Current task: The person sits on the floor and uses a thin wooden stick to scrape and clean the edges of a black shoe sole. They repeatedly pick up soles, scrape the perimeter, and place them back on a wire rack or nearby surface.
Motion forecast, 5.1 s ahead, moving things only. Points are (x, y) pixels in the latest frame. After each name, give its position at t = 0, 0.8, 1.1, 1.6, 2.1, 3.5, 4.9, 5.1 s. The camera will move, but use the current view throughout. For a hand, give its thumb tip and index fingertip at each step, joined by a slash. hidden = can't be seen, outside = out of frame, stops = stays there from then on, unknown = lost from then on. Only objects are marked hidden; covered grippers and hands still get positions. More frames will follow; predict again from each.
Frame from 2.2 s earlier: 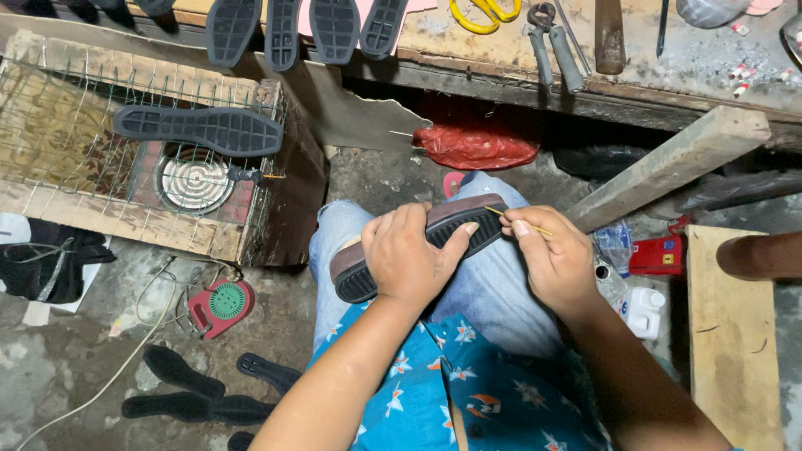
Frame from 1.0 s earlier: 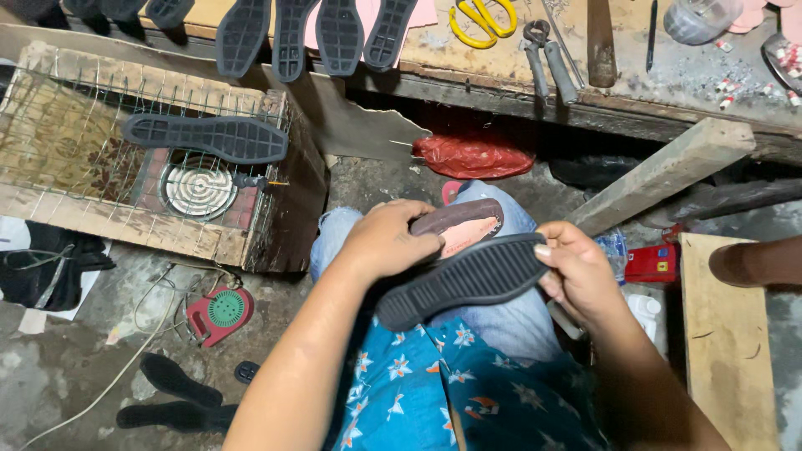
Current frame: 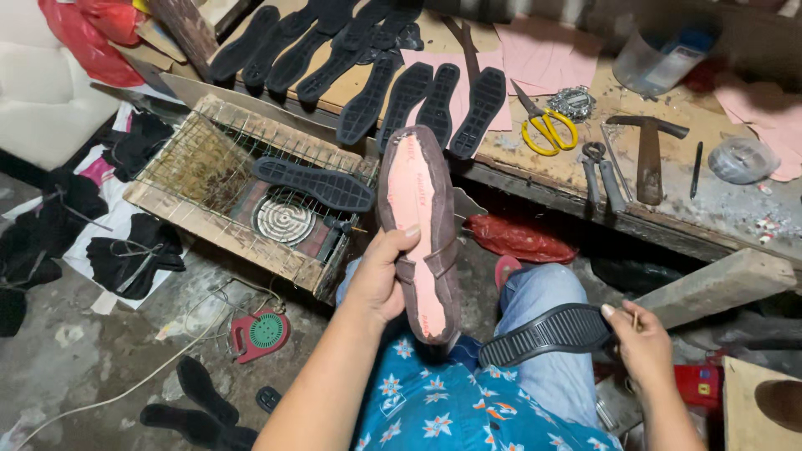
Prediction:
brown shoe on wooden last: (420, 232) (404, 179) (425, 200) (431, 200) (768, 32) outside outside outside
brown shoe on wooden last: hidden outside outside outside outside outside outside (492, 170)
black rubber sole: (548, 335) (569, 331) stops
thin wooden stick: (635, 322) hidden hidden hidden (672, 218) hidden (658, 140) (557, 271)
left hand: (413, 232)/(428, 211) (406, 172)/(391, 137) (427, 214)/(418, 159) (402, 205)/(411, 179) (415, 307)/(410, 284) (423, 248)/(411, 255) (413, 251)/(410, 258) (385, 215)/(399, 189)
right hand: (607, 303)/(620, 297) (474, 256)/(447, 235) (460, 278)/(442, 232) (476, 269)/(470, 233) (712, 174)/(714, 158) outside (714, 61)/(693, 48) (580, 222)/(546, 208)

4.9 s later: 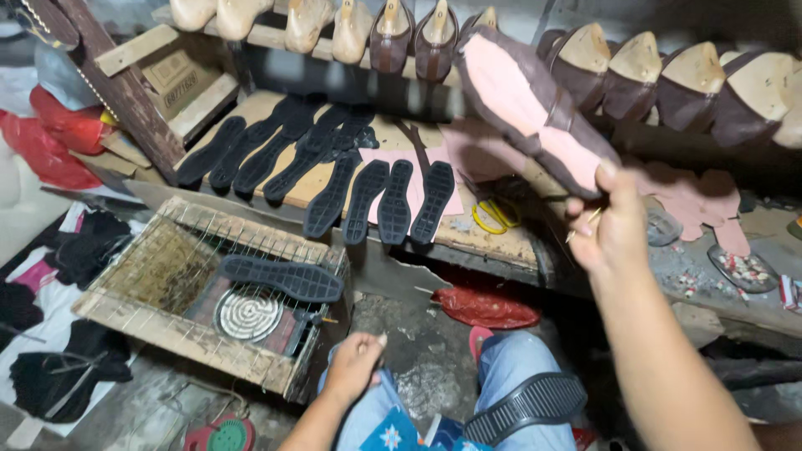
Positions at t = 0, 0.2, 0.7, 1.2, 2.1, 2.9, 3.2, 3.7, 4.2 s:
brown shoe on wooden last: (536, 113) (450, 256) (328, 363) (288, 363) (275, 418) (298, 383) (301, 352) (296, 371) (299, 385)
black rubber sole: (526, 408) (526, 408) (508, 405) (510, 404) (265, 263) (275, 277) stops
thin wooden stick: (581, 225) (522, 347) (558, 341) (573, 363) hidden hidden hidden hidden hidden
left hand: (385, 337)/(383, 343) (356, 307)/(367, 280) (321, 339)/(292, 302) (255, 334)/(238, 316) (212, 409)/(223, 387) (262, 354)/(263, 343) (309, 384)/(270, 354) (354, 446)/(291, 427) outside
right hand: (607, 167)/(591, 155) (534, 299)/(503, 287) (525, 350)/(544, 320) (533, 366)/(544, 373) (292, 245)/(293, 247) (309, 423)/(296, 338) (321, 423)/(325, 341) (309, 437)/(299, 376) outside/(291, 394)

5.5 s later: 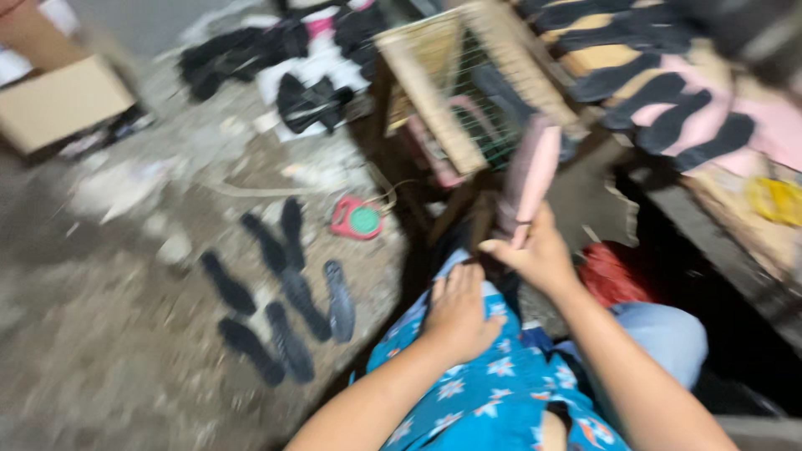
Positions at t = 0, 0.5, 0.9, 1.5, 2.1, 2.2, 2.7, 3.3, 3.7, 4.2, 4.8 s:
brown shoe on wooden last: (526, 182) (528, 190) (515, 193) (548, 208) (546, 209) (549, 210) (561, 202) (576, 208) (566, 194) (570, 190) (572, 210)
black rubber sole: (716, 142) (716, 142) (716, 142) (729, 130) (761, 130) (748, 127) (721, 139) stops
black rubber sole: (601, 35) (601, 35) (601, 35) (601, 35) (601, 35) (601, 35) (601, 35) (601, 35) (612, 27) (600, 24) (560, 70)
left hand: (499, 321)/(472, 266) (497, 299)/(476, 254) (522, 202)/(509, 162) (555, 202)/(548, 173) (553, 208)/(546, 176) (557, 207)/(550, 176) (570, 193)/(569, 166) (584, 86)/(581, 73) (603, 36)/(606, 4) outside (592, 79)/(600, 32)
right hand: (484, 246)/(516, 193) (494, 253)/(544, 197) (494, 263)/(546, 203) (660, 161)/(697, 154) (769, 148)/(773, 148) (743, 152)/(750, 150) (638, 169)/(623, 161) (603, 184)/(600, 170) (584, 204)/(579, 184) (576, 192)/(575, 173) (585, 203)/(588, 179)

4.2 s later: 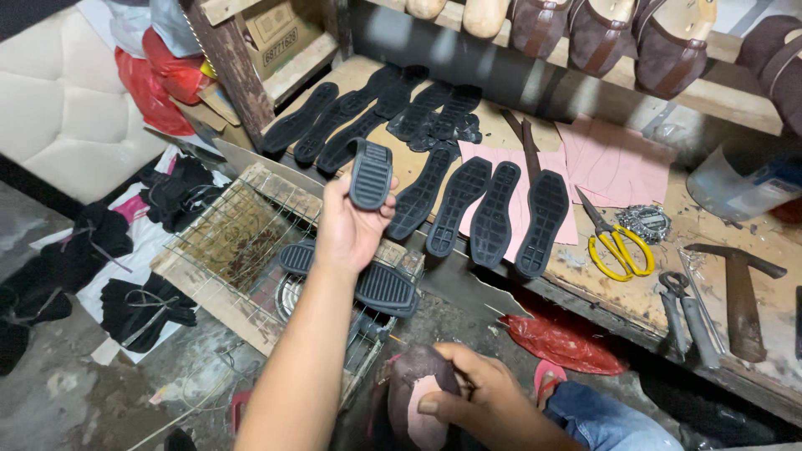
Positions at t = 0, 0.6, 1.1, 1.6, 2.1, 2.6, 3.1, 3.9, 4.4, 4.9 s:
brown shoe on wooden last: (422, 398) (435, 426) (432, 425) (434, 423) (428, 414) (424, 411) (440, 428) outside outside (338, 449)
black rubber sole: (370, 173) (339, 273) (334, 276) (341, 283) (367, 207) (403, 127) hidden hidden hidden hidden
left hand: (349, 167)/(378, 158) (362, 317)/(347, 248) (353, 338)/(339, 247) (327, 322)/(342, 256) (369, 205)/(362, 171) (408, 152)/(388, 118) outside outside outside outside
right hand: (427, 405)/(420, 362) (443, 414)/(436, 368) (441, 412)/(431, 369) (441, 412)/(433, 366) (433, 412)/(427, 365) (433, 427)/(425, 368) (455, 426)/(449, 379) (361, 449)/(363, 424) outside/(312, 445) (352, 436)/(349, 407)

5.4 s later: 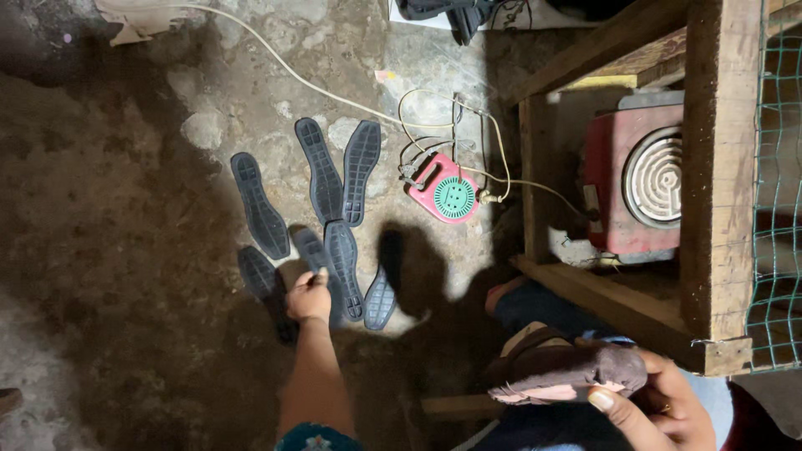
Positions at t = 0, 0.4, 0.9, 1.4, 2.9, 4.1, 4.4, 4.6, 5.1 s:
brown shoe on wooden last: (566, 370) (578, 374) (628, 356) outside outside outside outside outside outside
black rubber sole: (313, 257) (347, 250) (407, 178) outside outside outside outside outside outside
black rubber sole: (343, 269) (362, 283) (389, 114) outside outside stops
left hand: (329, 254)/(317, 258) (372, 257)/(358, 257) (414, 174)/(409, 157) outside outside outside outside outside outside
right hand: (601, 398)/(609, 360) (611, 402)/(623, 365) (692, 394)/(714, 353) outside outside outside outside outside outside

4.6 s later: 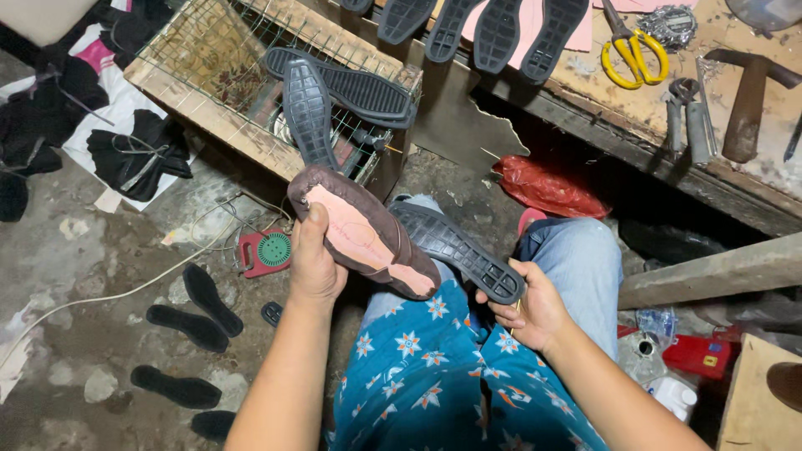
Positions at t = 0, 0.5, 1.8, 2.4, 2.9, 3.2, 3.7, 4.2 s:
brown shoe on wooden last: (363, 233) (374, 219) (376, 213) (383, 211) (386, 212) (391, 205) (399, 195) (406, 201)
black rubber sole: (457, 251) (469, 238) (388, 199) (392, 195) (393, 200) (395, 193) (397, 176) (411, 177)
left hand: (313, 208)/(333, 185) (313, 181)/(342, 161) (395, 201)/(367, 163) (400, 192)/(366, 151) (408, 210)/(380, 167) (423, 229)/(393, 189) (418, 189)/(406, 157) (434, 189)/(406, 181)
right hand: (513, 260)/(481, 275) (516, 245)/(477, 254) (420, 287)/(424, 239) (427, 284)/(440, 239) (436, 275)/(432, 249) (432, 275)/(432, 242) (448, 276)/(462, 226) (465, 262)/(467, 231)

